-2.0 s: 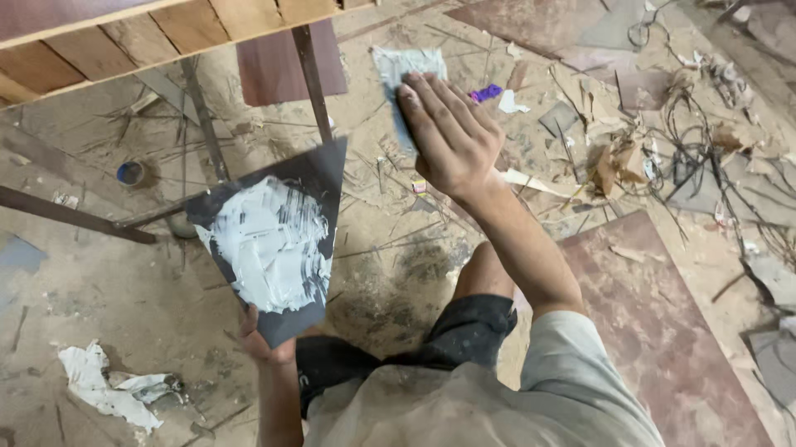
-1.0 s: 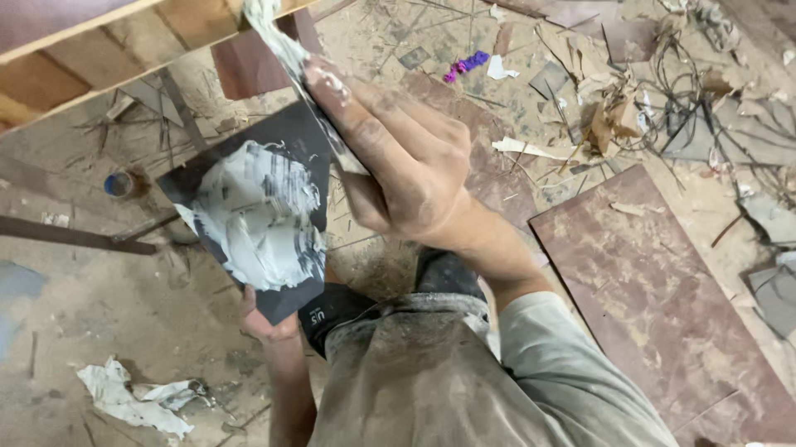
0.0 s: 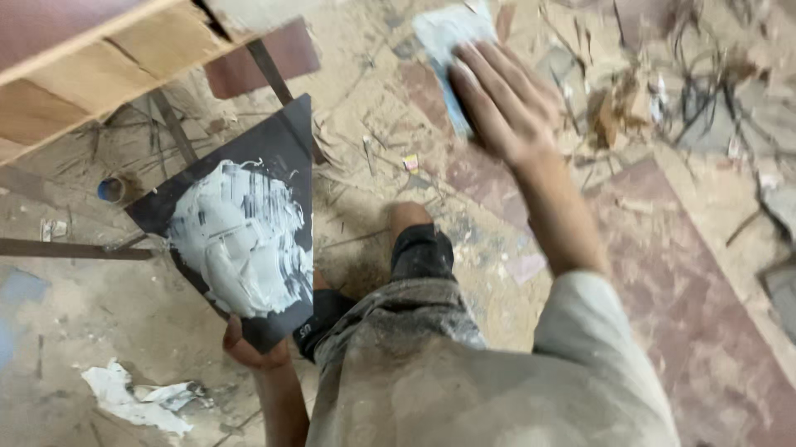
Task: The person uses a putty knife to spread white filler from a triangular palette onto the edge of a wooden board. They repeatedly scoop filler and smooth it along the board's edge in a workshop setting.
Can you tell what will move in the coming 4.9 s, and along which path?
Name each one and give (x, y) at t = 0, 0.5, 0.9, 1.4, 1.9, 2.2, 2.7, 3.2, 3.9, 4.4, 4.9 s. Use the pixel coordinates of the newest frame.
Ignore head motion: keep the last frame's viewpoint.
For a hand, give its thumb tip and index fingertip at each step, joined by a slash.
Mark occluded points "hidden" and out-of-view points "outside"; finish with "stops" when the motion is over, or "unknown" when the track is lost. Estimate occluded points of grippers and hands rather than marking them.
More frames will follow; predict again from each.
dark triangular palette with white filler: (239, 230) (231, 237) (229, 252) (236, 237) (238, 238) (231, 238) (239, 242) (233, 247) (233, 252) (242, 247) (241, 248)
flat putty knife: (456, 56) (372, 53) (217, 151) (326, 52) (407, 101) (318, 110) (364, 157) (433, 84) (326, 5) (338, 25) (317, 88)
right hand: (449, 65)/(446, 48) (392, 66)/(405, 10) (261, 233)/(246, 162) (334, 93)/(312, 79) (415, 96)/(423, 59) (354, 123)/(346, 79) (372, 183)/(379, 178) (429, 138)/(448, 118) (314, 47)/(323, 15) (322, 73)/(308, 52) (324, 100)/(309, 80)

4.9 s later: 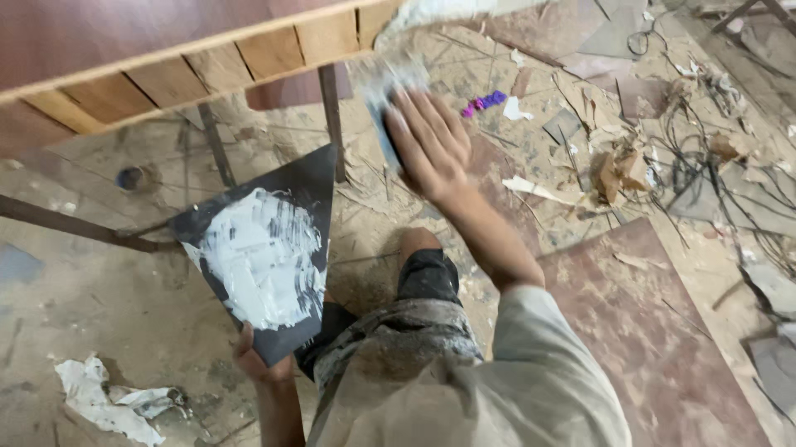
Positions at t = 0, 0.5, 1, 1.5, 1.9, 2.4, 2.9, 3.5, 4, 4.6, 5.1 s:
dark triangular palette with white filler: (264, 251) (239, 250) (224, 250) (225, 257) (227, 257) (231, 254) (218, 257) (218, 258) (217, 257) (222, 257) (226, 258)
flat putty knife: (393, 106) (485, 74) (375, 94) (421, 115) (416, 97) (435, 91) (298, 177) (349, 140) (634, 121) (496, 97) (344, 155)
left hand: (247, 326)/(246, 289) (227, 334)/(227, 297) (209, 330)/(217, 292) (210, 331)/(218, 295) (213, 333)/(217, 295) (217, 328)/(219, 294) (208, 332)/(211, 299) (202, 332)/(212, 295) (196, 333)/(201, 299) (198, 328)/(204, 297) (206, 326)/(213, 293)
right hand: (396, 117)/(389, 98) (481, 75)/(507, 47) (388, 145)/(384, 99) (381, 169)/(378, 145) (391, 120)/(381, 110) (427, 128)/(441, 92) (308, 223)/(302, 191) (346, 145)/(341, 130) (596, 158)/(635, 146) (482, 125)/(512, 100) (333, 178)/(346, 151)

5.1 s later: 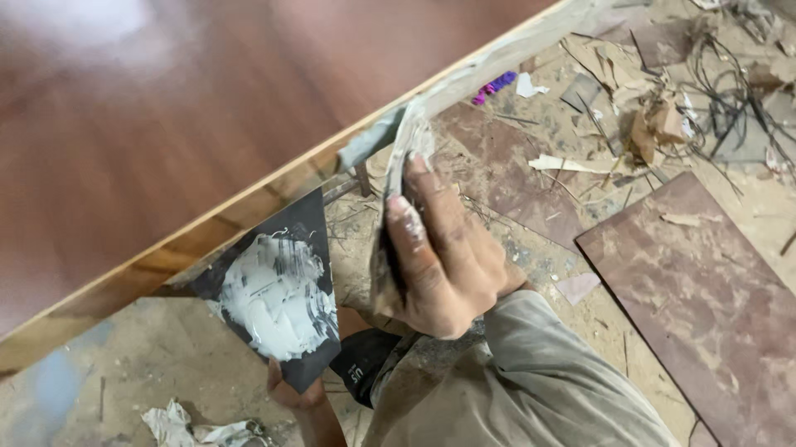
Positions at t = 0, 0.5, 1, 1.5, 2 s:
dark triangular palette with white filler: (276, 288) (275, 286) (269, 290) (268, 290) (265, 300)
flat putty knife: (400, 192) (349, 272) (398, 155) (548, 193) (389, 197)
right hand: (391, 213)/(405, 190) (352, 343)/(354, 275) (373, 191)/(370, 180) (482, 187)/(493, 164) (376, 245)/(383, 197)

